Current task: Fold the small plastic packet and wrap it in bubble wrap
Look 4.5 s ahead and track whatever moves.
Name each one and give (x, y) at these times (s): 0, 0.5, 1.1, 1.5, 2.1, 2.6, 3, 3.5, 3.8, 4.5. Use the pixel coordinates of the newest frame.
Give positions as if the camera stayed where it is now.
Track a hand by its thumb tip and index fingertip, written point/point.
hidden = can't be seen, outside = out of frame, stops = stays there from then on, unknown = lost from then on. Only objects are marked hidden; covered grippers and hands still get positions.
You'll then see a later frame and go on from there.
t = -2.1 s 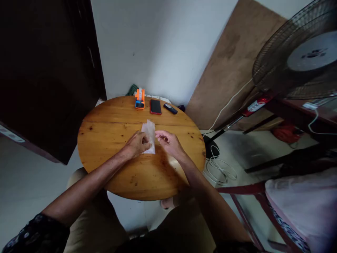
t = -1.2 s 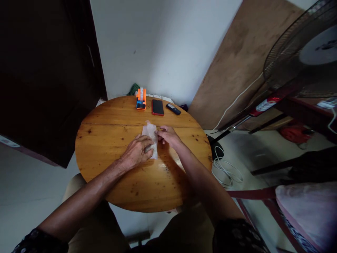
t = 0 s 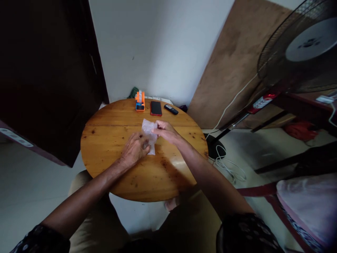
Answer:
clear bubble wrap sheet: (150, 136) (147, 148) (145, 150) (145, 151) (145, 144) stops
left hand: (147, 145)/(148, 143) (145, 146)/(145, 135) (143, 156)/(146, 141) (144, 153)/(149, 143) (148, 143)/(148, 138) (148, 140)/(146, 138) (148, 141)/(147, 137) (147, 142)/(144, 132) (146, 142)/(144, 130) (147, 142)/(142, 129)
right hand: (150, 132)/(154, 130) (152, 148)/(151, 148) (153, 154)/(150, 154) (155, 153)/(151, 153) (148, 140)/(149, 140) (150, 149)/(147, 137) (147, 145)/(145, 137) (147, 141)/(147, 131) (148, 141)/(147, 131) (145, 133)/(146, 134)

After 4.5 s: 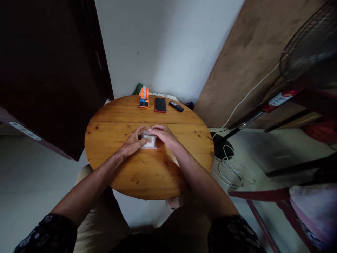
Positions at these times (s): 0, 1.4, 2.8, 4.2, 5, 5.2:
left hand: (150, 140)/(146, 126) (149, 136)/(147, 129) (147, 138)/(147, 130) (150, 139)/(145, 126) (140, 133)/(139, 127) (140, 133)/(139, 128)
right hand: (148, 130)/(150, 131) (150, 136)/(146, 138) (151, 141)/(147, 144) (152, 135)/(151, 128) (162, 127)/(161, 125) (162, 127)/(161, 126)

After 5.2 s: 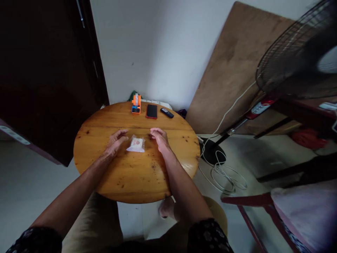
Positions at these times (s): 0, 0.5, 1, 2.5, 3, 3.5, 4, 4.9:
left hand: (129, 137)/(129, 132) (128, 135)/(125, 140) (127, 135)/(127, 137) (133, 139)/(133, 131) (138, 143)/(136, 135) (139, 147)/(136, 130) (141, 147)/(137, 128) (134, 142)/(138, 134)
right hand: (151, 131)/(151, 130) (151, 131)/(151, 130) (151, 131)/(150, 131) (137, 145)/(135, 141) (141, 133)/(141, 135) (149, 126)/(149, 126) (143, 133)/(144, 132) (139, 136)/(142, 138)

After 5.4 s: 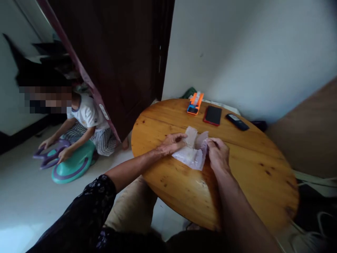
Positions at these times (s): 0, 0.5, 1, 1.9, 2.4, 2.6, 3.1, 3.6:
clear bubble wrap sheet: (192, 150) (191, 150) (191, 150) (188, 147) (186, 146) (187, 144) (190, 146) (186, 148)
left hand: (187, 143)/(188, 138) (185, 143)/(187, 138) (190, 147)/(187, 138) (168, 135)/(169, 131) (179, 133)/(183, 133) (174, 129)/(176, 132) (188, 155)/(186, 150) (180, 163)/(186, 164)
right hand: (206, 138)/(206, 140) (199, 139)/(202, 135) (197, 140)/(201, 137) (212, 146)/(211, 138) (210, 142)/(205, 142) (212, 143)/(208, 144) (212, 144)/(208, 143) (212, 145)/(211, 141)

